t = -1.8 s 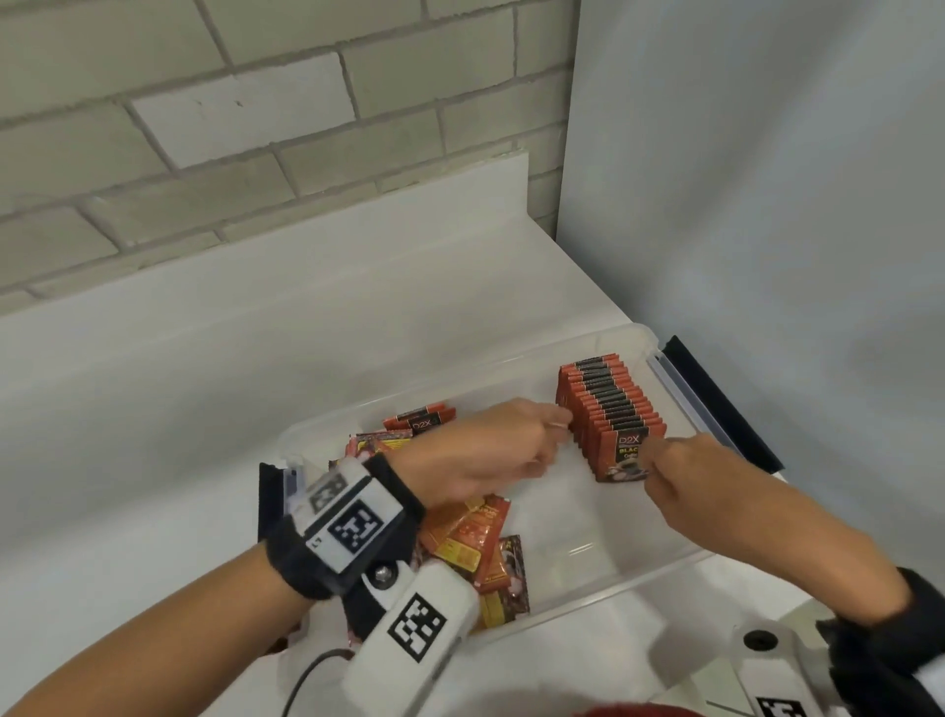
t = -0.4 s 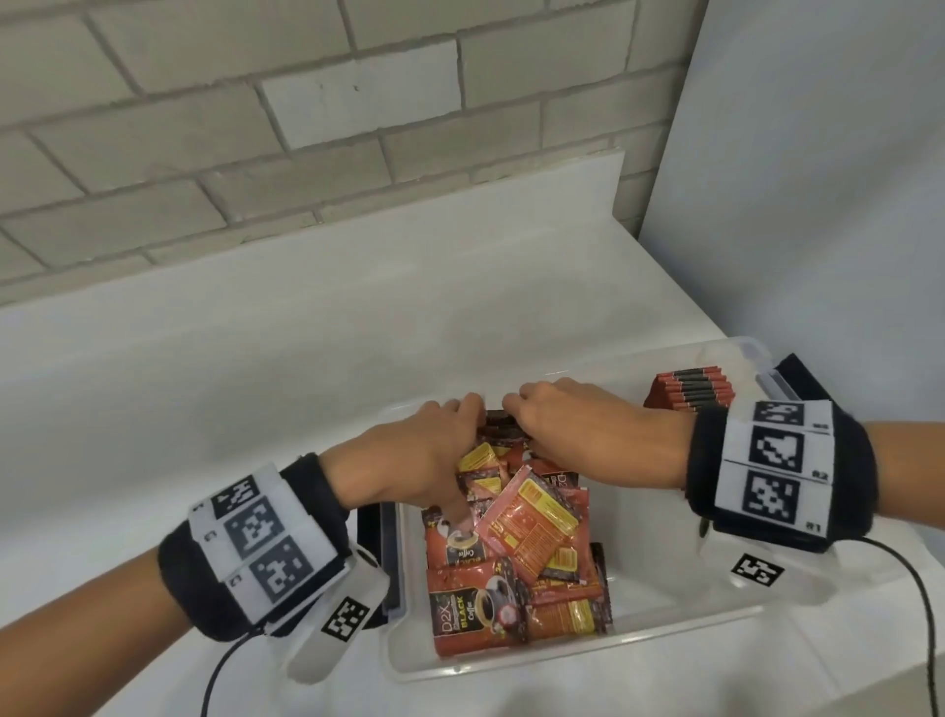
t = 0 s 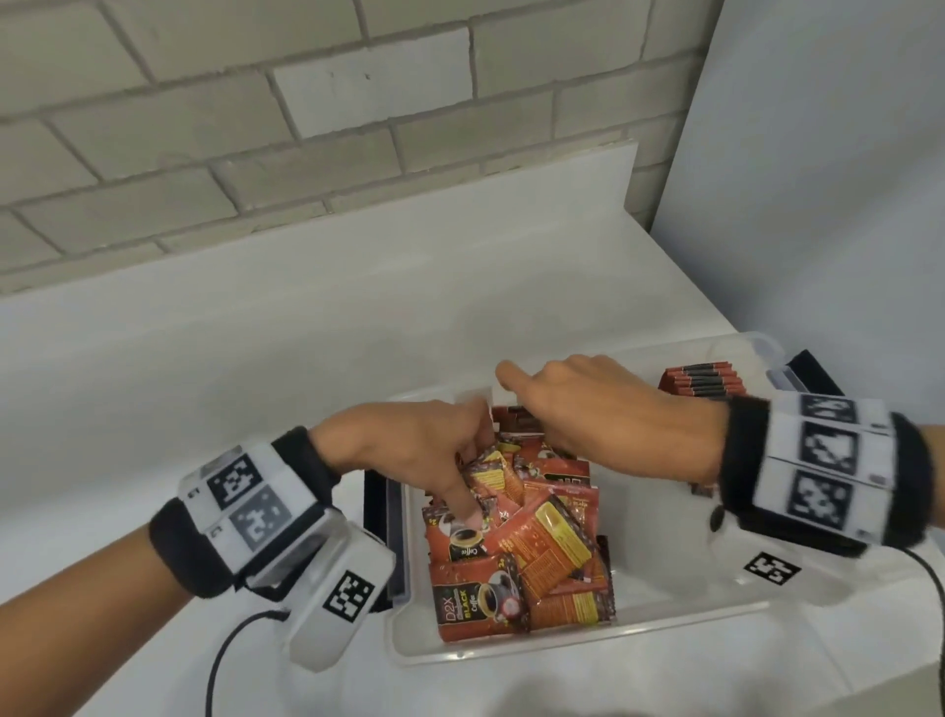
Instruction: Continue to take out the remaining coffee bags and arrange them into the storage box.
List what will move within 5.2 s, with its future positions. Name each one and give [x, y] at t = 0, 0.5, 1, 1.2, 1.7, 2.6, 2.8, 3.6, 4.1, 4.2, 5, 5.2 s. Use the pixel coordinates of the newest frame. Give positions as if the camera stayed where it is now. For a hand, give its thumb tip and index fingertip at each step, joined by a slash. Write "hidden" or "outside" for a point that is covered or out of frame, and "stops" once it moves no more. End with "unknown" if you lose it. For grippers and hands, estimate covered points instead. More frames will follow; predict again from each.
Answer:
bunch of red-orange coffee sachets: [529, 514] [533, 521] [550, 488] [567, 427] [701, 443] [732, 362] [747, 370] [745, 371] [715, 347] [712, 343] [682, 345] [683, 340]
left hand: [490, 520]/[495, 441] [476, 567]/[518, 492] [508, 441]/[504, 444] [531, 365]/[537, 381] [681, 376]/[655, 348] [805, 411]/[776, 372] [756, 366]/[791, 345] [803, 403]/[805, 367] [727, 370]/[748, 333] [721, 366]/[736, 329] [660, 312]/[675, 311] [680, 326]/[679, 312]
right hand: [565, 408]/[516, 385] [555, 545]/[534, 495] [580, 531]/[581, 501] [611, 452]/[589, 429] [766, 358]/[689, 380] [771, 345]/[777, 303] [783, 359]/[790, 317] [768, 330]/[764, 287] [808, 339]/[808, 318] [795, 343]/[781, 320] [755, 355]/[736, 334] [753, 357]/[732, 338]

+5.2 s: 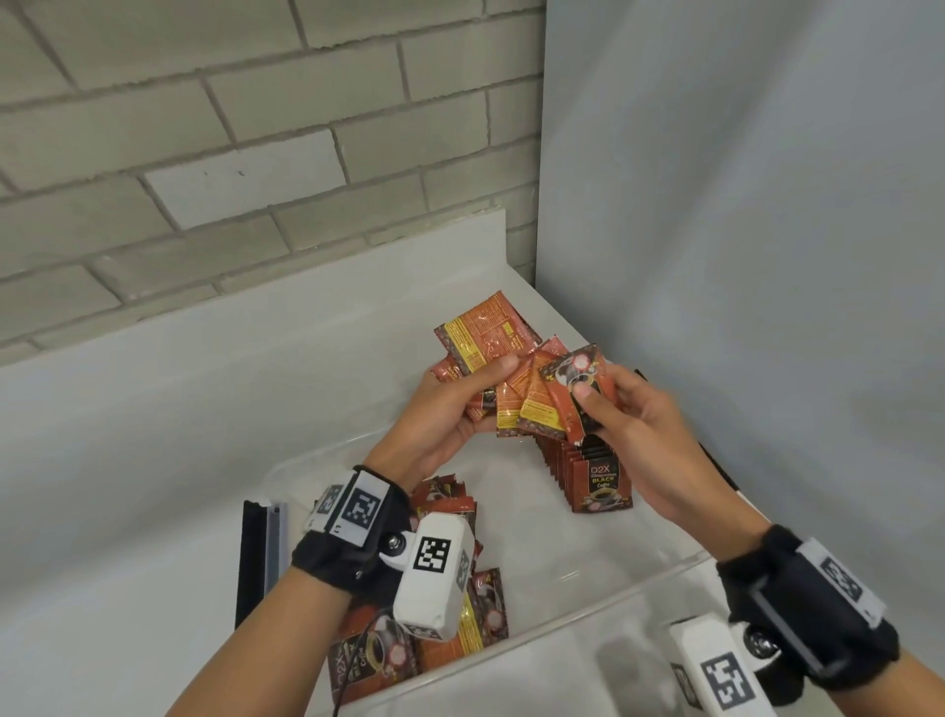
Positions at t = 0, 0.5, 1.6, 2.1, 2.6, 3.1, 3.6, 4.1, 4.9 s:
bunch of red-orange coffee sachets: [523, 375] [533, 369] [543, 372] [550, 369] [548, 375] [554, 389] [583, 388] [599, 410] [606, 426]
left hand: [517, 364]/[521, 352] [509, 355]/[520, 346] [514, 366]/[527, 348] [509, 347]/[532, 349] [524, 312]/[534, 346] [522, 269]/[523, 285] [585, 457]/[608, 299] [618, 466]/[614, 320] [613, 515]/[612, 333]
right hand: [579, 382]/[566, 368] [584, 377]/[566, 362] [592, 371]/[570, 355] [594, 367]/[580, 350] [588, 362]/[561, 354] [575, 370]/[574, 375] [566, 367]/[593, 348] [561, 375]/[523, 375] [562, 398]/[540, 392]

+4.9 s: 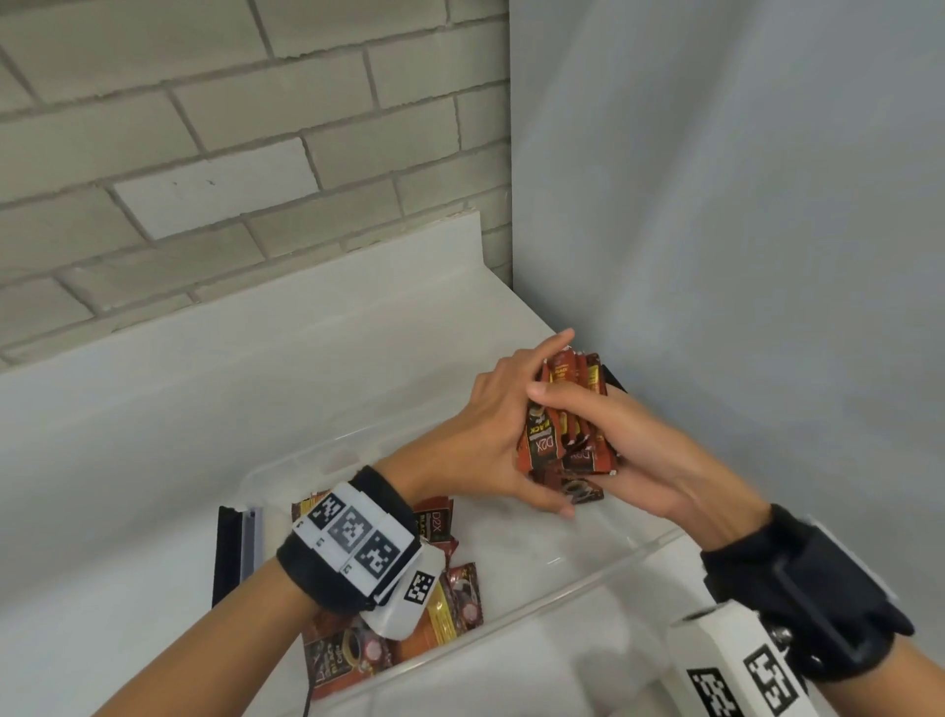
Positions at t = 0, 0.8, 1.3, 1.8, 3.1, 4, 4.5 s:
bunch of red-orange coffee sachets: [567, 420] [581, 421] [597, 423] [616, 412] [659, 384] [654, 384] [636, 390]
red black-coffee sachet: hidden hidden hidden [588, 366] [580, 471] [587, 480] [586, 469]
left hand: [578, 505]/[570, 331] [620, 470]/[622, 380] [626, 496]/[618, 342] [559, 390]/[556, 348] [561, 456]/[598, 463] [593, 491]/[602, 473] [573, 344]/[576, 320]
right hand: [522, 395]/[505, 389] [526, 428]/[523, 399] [562, 447]/[544, 411] [586, 392]/[556, 370] [632, 361]/[632, 346] [632, 365]/[625, 350] [614, 368]/[592, 351]

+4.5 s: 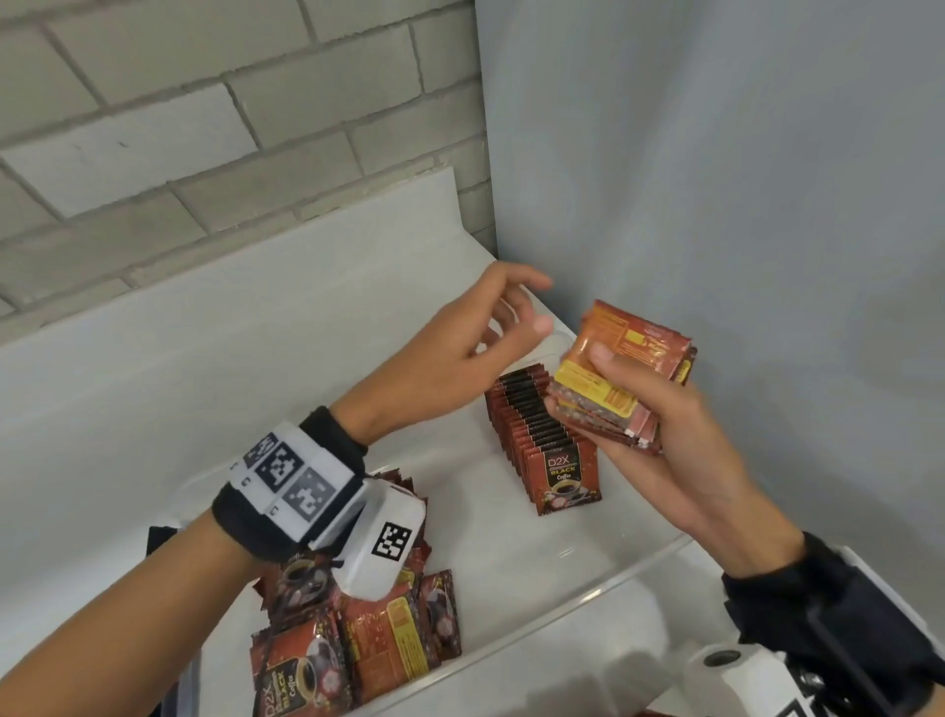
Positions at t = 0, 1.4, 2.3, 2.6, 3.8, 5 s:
bunch of red-orange coffee sachets: [625, 375] [635, 379] [665, 362] [663, 365] [640, 368] [637, 391]
red black-coffee sachet: hidden [569, 370] [566, 481] [566, 480] [571, 494] [571, 494]
red black-coffee sachet: hidden hidden hidden hidden [607, 346] [574, 377]
left hand: [546, 321]/[551, 290] [552, 385]/[541, 325] [571, 471]/[587, 475] [575, 488]/[593, 484] [543, 326]/[556, 342] [527, 303]/[546, 289]
right hand: [596, 350]/[571, 328] [583, 364]/[550, 333] [650, 322]/[640, 310] [648, 322]/[634, 305] [623, 335]/[600, 306] [596, 364]/[574, 322]

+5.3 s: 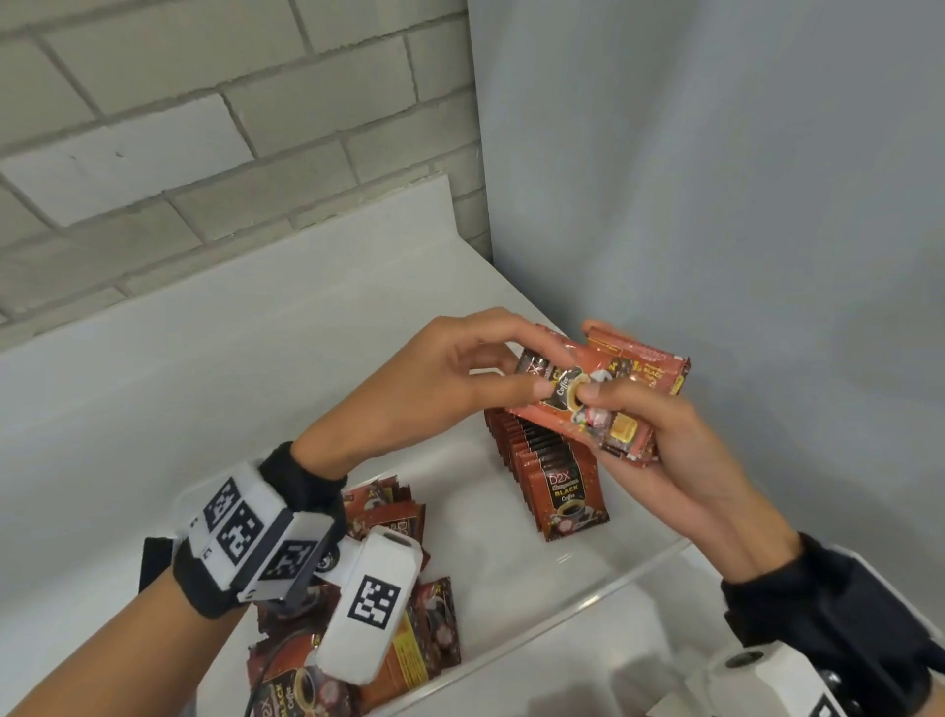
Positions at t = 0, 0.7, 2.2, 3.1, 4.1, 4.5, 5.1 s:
bunch of red-orange coffee sachets: [632, 387] [655, 378] [621, 385] [619, 422] [664, 388] [660, 388] [656, 388]
red black-coffee sachet: [567, 390] [572, 501] [566, 489] [566, 489] hidden hidden hidden
red black-coffee sachet: hidden hidden [591, 367] [566, 401] [566, 483] [571, 503] [582, 491]
left hand: [547, 383]/[564, 360] [565, 503]/[588, 505] [544, 318]/[573, 308] [540, 365]/[557, 365] [563, 484]/[590, 456] [572, 501]/[601, 498] [561, 506]/[587, 497]
right hand: [577, 387]/[569, 322] [657, 320]/[642, 310] [597, 347]/[567, 324] [582, 371]/[553, 351] [658, 325]/[654, 307] [654, 321]/[643, 306] [654, 321]/[641, 315]

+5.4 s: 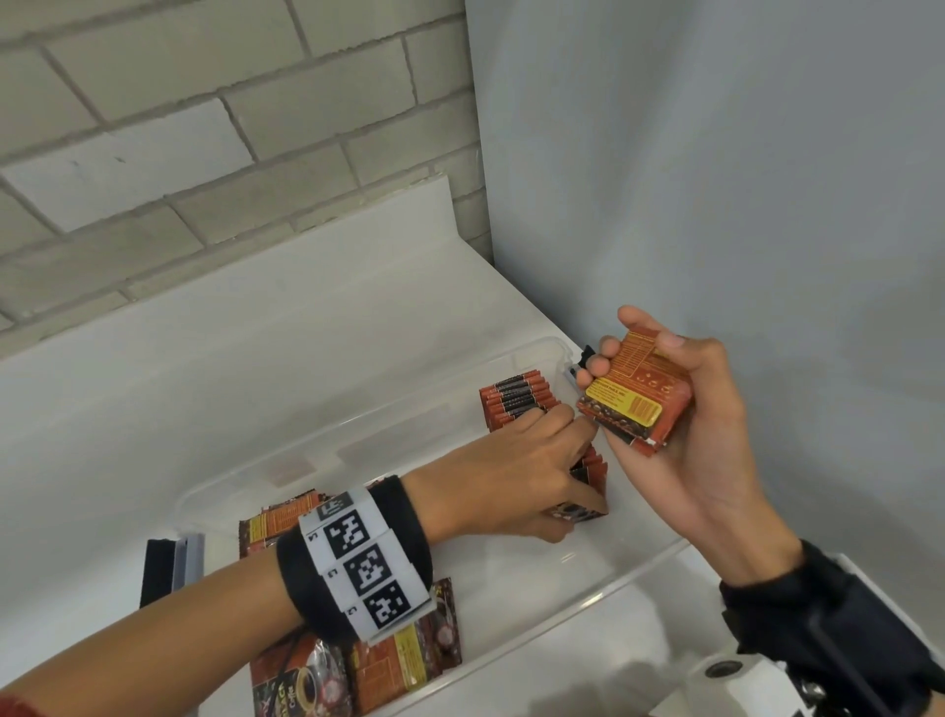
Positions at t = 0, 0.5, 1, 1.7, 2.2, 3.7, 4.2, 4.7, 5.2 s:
bunch of red-orange coffee sachets: [638, 390] [609, 395] [602, 422] [622, 407] [646, 389] [652, 383] [628, 374] [631, 405] [633, 397]
red black-coffee sachet: hidden [585, 383] [583, 383] [558, 404] [557, 415] [592, 495] [574, 503] stops
red black-coffee sachet: hidden hidden hidden hidden hidden hidden [611, 364] [580, 341] [574, 394]
left hand: [564, 527]/[602, 501] [527, 369]/[540, 370] [561, 385]/[554, 354] [511, 346]/[537, 350] [530, 397]/[557, 375] [580, 518]/[598, 512] [523, 389]/[549, 389] [558, 376]/[558, 331] [524, 379]/[570, 371]
right hand: [651, 337]/[615, 305] [590, 361]/[569, 315] [640, 323]/[547, 335] [566, 391]/[563, 338] [581, 370]/[607, 311] [643, 357]/[634, 296] [612, 354]/[608, 292] [606, 337]/[579, 312] [583, 368]/[574, 319]

